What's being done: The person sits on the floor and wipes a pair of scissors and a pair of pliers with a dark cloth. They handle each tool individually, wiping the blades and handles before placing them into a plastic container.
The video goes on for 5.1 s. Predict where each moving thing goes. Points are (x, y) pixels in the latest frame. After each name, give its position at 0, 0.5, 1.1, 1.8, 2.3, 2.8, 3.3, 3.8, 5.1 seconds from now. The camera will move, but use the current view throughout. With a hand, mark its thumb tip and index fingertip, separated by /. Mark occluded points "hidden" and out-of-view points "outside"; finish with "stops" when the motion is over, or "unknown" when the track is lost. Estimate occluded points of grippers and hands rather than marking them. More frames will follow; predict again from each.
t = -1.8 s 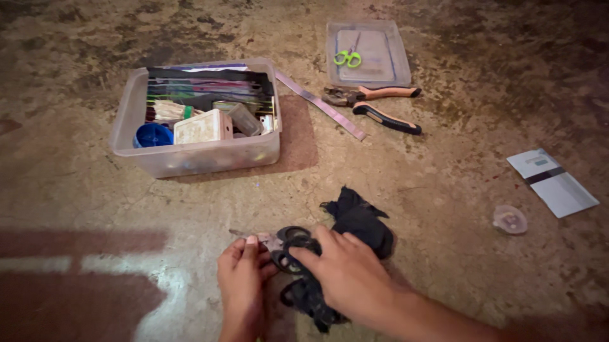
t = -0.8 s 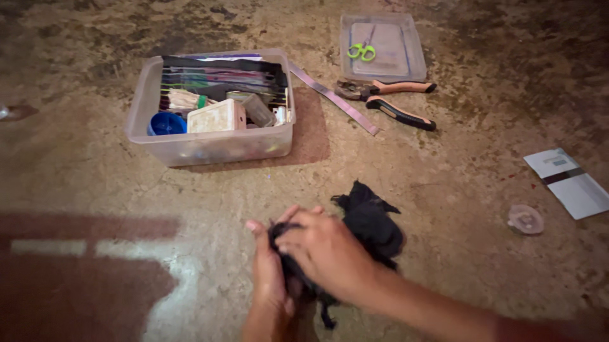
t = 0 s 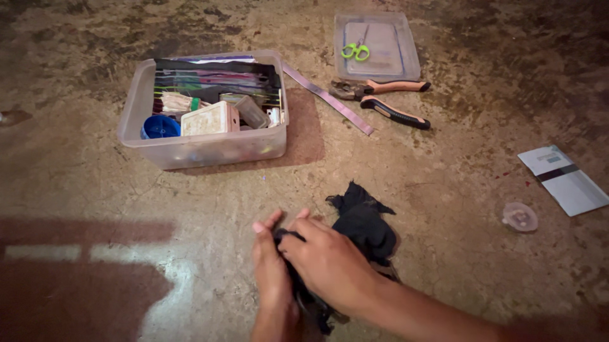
black-handled scissors: hidden hidden (292, 271) (267, 238) (256, 113) (267, 94) (249, 118) (249, 126) (242, 102)
dark cloth: (354, 236) (353, 237) (357, 234) (339, 245) (350, 216) stops
clear plastic container of supplies: (206, 110) (206, 110) (206, 110) (206, 110) (206, 110) (202, 107) (219, 121) (212, 117) (210, 108)
left hand: (258, 228)/(285, 216) (234, 228)/(271, 203) (246, 228)/(282, 203) (218, 194)/(248, 186) (190, 53)/(224, 61) (241, 155)/(243, 138) (255, 177)/(252, 165) (244, 179)/(249, 163) (328, 190)/(341, 153)
right hand: (293, 255)/(290, 251) (279, 248)/(277, 226) (291, 245)/(281, 227) (317, 174)/(326, 174) (267, 137)/(267, 94) (286, 108)/(285, 77) (266, 144)/(247, 107) (274, 135)/(266, 116) (377, 144)/(376, 111)

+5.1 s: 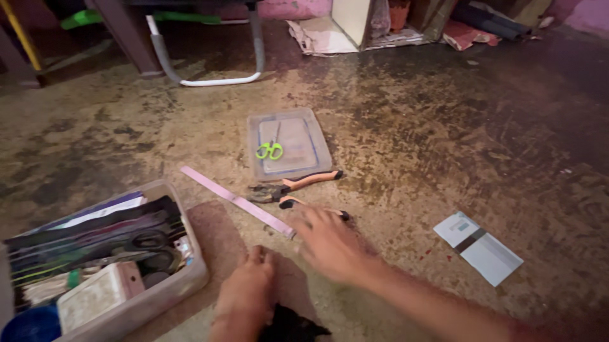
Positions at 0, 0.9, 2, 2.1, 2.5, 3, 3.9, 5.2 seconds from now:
dark cloth: (293, 326) (293, 326) (293, 326) (293, 326) (293, 326) outside outside outside
orange and black pliers: (289, 193) (298, 203) outside outside outside outside outside outside
left hand: (261, 308)/(268, 261) (267, 302)/(265, 261) outside outside outside outside outside outside
right hand: (297, 249)/(290, 216) (303, 224)/(297, 233) outside outside outside outside/(228, 320) outside/(155, 331) (291, 325)/(296, 325)

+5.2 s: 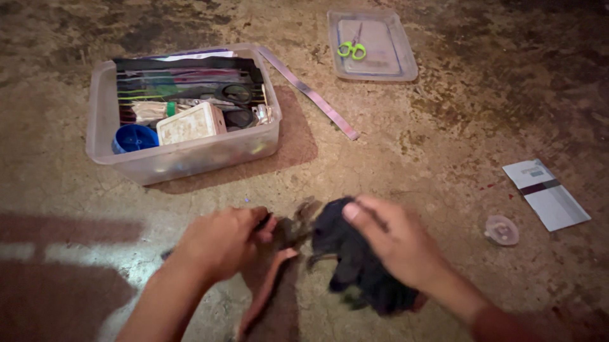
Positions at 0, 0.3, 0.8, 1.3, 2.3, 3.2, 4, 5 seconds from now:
dark cloth: (360, 258) (370, 225) (259, 214) (300, 228) (317, 250) (327, 257) (295, 209) (292, 222)
orange and black pliers: (281, 245) (256, 232) (221, 220) (230, 228) (248, 223) (252, 226) (249, 233) (250, 231)
left hand: (265, 234)/(259, 225) (243, 220)/(248, 215) (252, 233)/(239, 200) (266, 238)/(244, 195) (236, 239)/(252, 196) (257, 234)/(249, 218) (251, 240)/(235, 194) (258, 240)/(229, 191)
right hand: (353, 211)/(353, 215) (350, 192)/(352, 195) (272, 221)/(264, 206) (311, 264)/(283, 232) (309, 260)/(302, 242) (309, 245)/(326, 240) (286, 203)/(285, 190) (301, 237)/(285, 222)

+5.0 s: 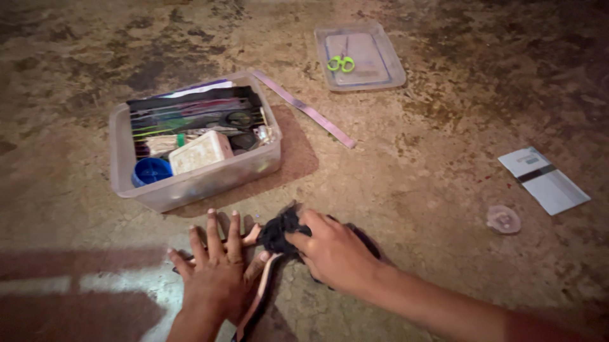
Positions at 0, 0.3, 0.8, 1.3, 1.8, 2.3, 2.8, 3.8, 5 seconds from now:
dark cloth: (295, 236) (298, 232) (297, 237) (291, 227) (310, 253) (316, 242) (318, 251) (325, 230) (322, 230)
left hand: (266, 255)/(234, 211) (259, 255)/(226, 215) (261, 259)/(230, 216) (267, 258)/(232, 218) (267, 257)/(234, 219) (265, 255)/(235, 216) (271, 281)/(261, 267) (252, 243)/(246, 245) (283, 255)/(253, 236)
right hand: (305, 249)/(289, 236) (305, 231)/(292, 216) (294, 240)/(290, 227) (291, 219)/(286, 207) (317, 261)/(300, 249) (304, 261)/(298, 245) (307, 273)/(300, 246) (293, 230)/(292, 217) (312, 217)/(318, 211)

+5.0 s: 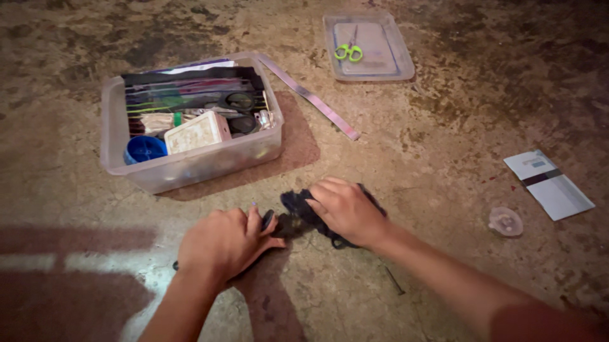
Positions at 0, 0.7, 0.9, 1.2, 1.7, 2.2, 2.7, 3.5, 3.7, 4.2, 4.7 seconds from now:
dark cloth: (324, 217) (313, 227) (307, 227) (310, 220) (329, 231) (338, 222) (344, 223) (323, 243) stops
left hand: (282, 240)/(253, 219) (274, 233)/(245, 214) (271, 232)/(244, 216) (256, 212)/(238, 243) (276, 245)/(254, 202) (281, 245)/(260, 199) (280, 247)/(253, 211) stops
right hand: (314, 202)/(320, 197) (308, 230)/(299, 208) (309, 229)/(297, 212) (301, 220)/(299, 204) (300, 206)/(290, 197) (293, 172)/(295, 185) (331, 181)/(337, 177) (299, 222)/(291, 213) (310, 216)/(300, 201) (321, 209)/(298, 198) (306, 208)/(292, 202)

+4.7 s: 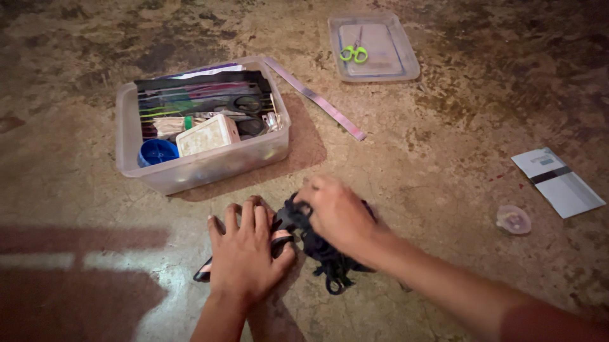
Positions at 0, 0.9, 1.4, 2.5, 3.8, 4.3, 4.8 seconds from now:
dark cloth: (328, 245) (334, 245) (323, 247) (342, 237) (348, 242) (342, 243) (337, 240)
left hand: (288, 248)/(260, 211) (290, 247)/(261, 209) (290, 247)/(265, 209) (289, 244)/(261, 209) (254, 284)/(246, 260) (282, 295)/(262, 260) (297, 319)/(255, 251)
right hand: (313, 209)/(298, 203) (311, 214)/(305, 203) (315, 214)/(298, 201) (330, 179)/(319, 172) (313, 254)/(301, 232) (269, 266)/(262, 250) (286, 255)/(276, 247)

